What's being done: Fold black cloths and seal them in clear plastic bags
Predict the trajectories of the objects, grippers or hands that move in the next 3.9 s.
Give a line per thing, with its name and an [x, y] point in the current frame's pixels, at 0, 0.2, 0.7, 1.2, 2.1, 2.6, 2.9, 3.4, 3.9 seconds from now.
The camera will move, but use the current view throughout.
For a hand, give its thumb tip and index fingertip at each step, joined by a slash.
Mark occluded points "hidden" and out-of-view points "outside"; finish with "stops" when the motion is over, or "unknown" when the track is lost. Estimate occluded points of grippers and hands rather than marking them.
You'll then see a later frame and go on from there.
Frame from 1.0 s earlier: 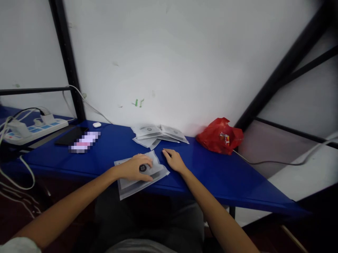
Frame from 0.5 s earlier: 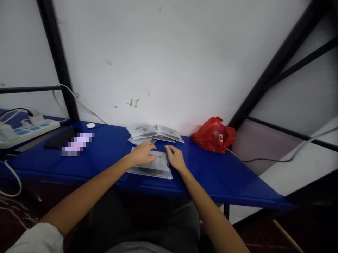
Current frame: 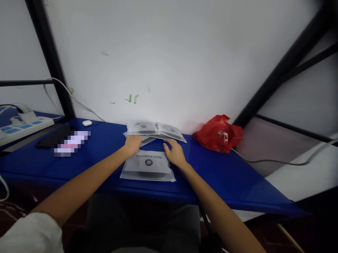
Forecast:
frosted plastic zip bag: [148, 166] [148, 166] [148, 166] [148, 166] [149, 156] [150, 152] [148, 150] [146, 150] [152, 152]
left hand: [138, 143]/[139, 144] [128, 138]/[130, 135] [130, 132]/[130, 130] [144, 144]/[146, 140] [150, 168]/[153, 167] [156, 164]/[156, 164] [157, 163]/[157, 166] [162, 163]/[159, 165] [147, 159]/[145, 160]
right hand: [165, 144]/[163, 141] [167, 140]/[168, 134] [175, 137]/[177, 134] [172, 145]/[170, 142] [170, 176]/[168, 170] [170, 169]/[166, 169] [170, 165]/[167, 166] [169, 163]/[165, 164] [174, 164]/[170, 164]

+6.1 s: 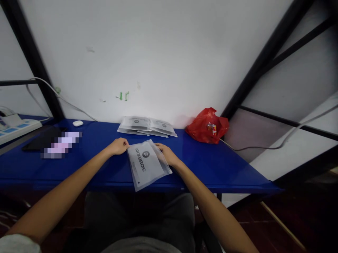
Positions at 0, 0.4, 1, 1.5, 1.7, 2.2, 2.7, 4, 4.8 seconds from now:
frosted plastic zip bag: [148, 163] [135, 159] [106, 153] [90, 144] stops
black cloth: hidden [158, 149] [160, 149] [151, 148] [150, 148] [150, 148] [151, 146] [151, 148] [145, 154]
left hand: [129, 146]/[129, 149] [112, 147]/[114, 149] [131, 158]/[128, 154] [108, 150]/[111, 146] [128, 148]/[128, 141] [133, 152]/[131, 146] [161, 158]/[158, 151] [157, 157]/[157, 158] [136, 152]/[130, 149]
right hand: [153, 156]/[148, 152] [165, 150]/[164, 148] [168, 150]/[167, 146] [164, 147]/[161, 146] [169, 149]/[168, 146] [169, 153]/[170, 147] [169, 153]/[169, 148] [169, 153]/[169, 148] [164, 151]/[162, 148]

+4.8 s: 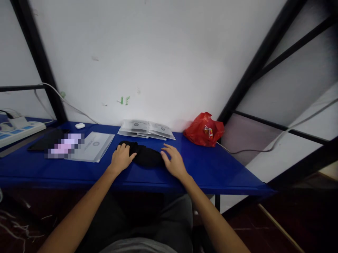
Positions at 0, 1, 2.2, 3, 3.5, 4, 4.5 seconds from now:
black cloth: [144, 155] [149, 150] [146, 157] [147, 156] [145, 147] [148, 155] [149, 152]
left hand: [135, 152]/[130, 150] [131, 146]/[132, 143] [130, 163]/[131, 157] [129, 164]/[128, 157] [127, 142]/[126, 140] [135, 155]/[133, 147] [135, 151]/[134, 145]
right hand: [162, 152]/[160, 149] [164, 149]/[164, 146] [153, 158]/[155, 150] [161, 155]/[160, 150] [158, 143]/[157, 142] [163, 156]/[168, 148] [166, 151]/[167, 145]

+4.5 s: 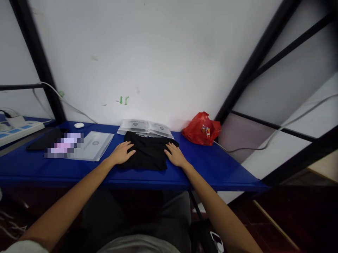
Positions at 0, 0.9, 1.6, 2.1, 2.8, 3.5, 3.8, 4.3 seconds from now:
left hand: [135, 150]/[133, 145] [132, 149]/[132, 145] [134, 161]/[135, 157] [123, 164]/[129, 163] [123, 150]/[124, 152] [129, 152]/[132, 147] [128, 163]/[130, 155] [121, 163]/[124, 164]
right hand: [165, 150]/[165, 145] [165, 150]/[165, 145] [157, 160]/[157, 155] [162, 168]/[157, 165] [162, 154]/[165, 158] [159, 154]/[158, 149] [161, 164]/[159, 157] [164, 168]/[161, 165]

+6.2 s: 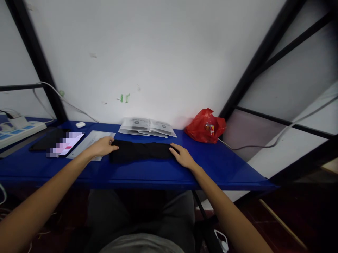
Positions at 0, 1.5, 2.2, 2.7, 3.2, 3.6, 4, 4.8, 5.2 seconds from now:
frosted plastic zip bag: [91, 143] [91, 143] [91, 143] [91, 143] [91, 143] [91, 143] [87, 144] [123, 153] [144, 142]
black cloth: [144, 151] [139, 148] [141, 148] [147, 146] [147, 149] [143, 149] [135, 149] [159, 150] [179, 153]
right hand: [170, 149]/[168, 144] [142, 151]/[139, 148] [169, 149]/[167, 146] [170, 152]/[169, 148] [156, 154]/[152, 148] [152, 151]/[149, 147] [142, 148]/[139, 141] [161, 151]/[159, 147] [165, 154]/[159, 150]

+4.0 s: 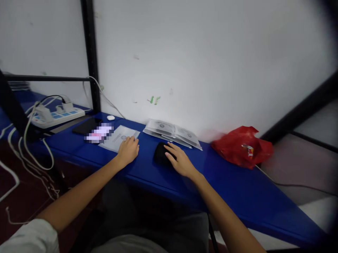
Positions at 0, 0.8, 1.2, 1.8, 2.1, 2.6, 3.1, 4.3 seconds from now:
frosted plastic zip bag: [119, 138] [151, 155] [176, 151] [169, 154] [173, 153] [167, 150] stops
black cloth: [162, 154] [183, 160] [214, 172] [214, 172] [214, 172] [198, 167] [196, 166] [198, 169]
left hand: [138, 146]/[138, 144] [150, 167]/[154, 168] [163, 154]/[167, 156] [159, 151]/[159, 152] [153, 151]/[155, 152] [152, 150]/[153, 151] [151, 150]/[152, 151] [150, 147]/[152, 150]
right hand: [166, 154]/[163, 146] [185, 161]/[182, 156] [193, 167]/[186, 162] [168, 163]/[168, 153] [181, 164]/[176, 160] [194, 174]/[197, 168] [201, 180]/[195, 166] [207, 176]/[191, 162]

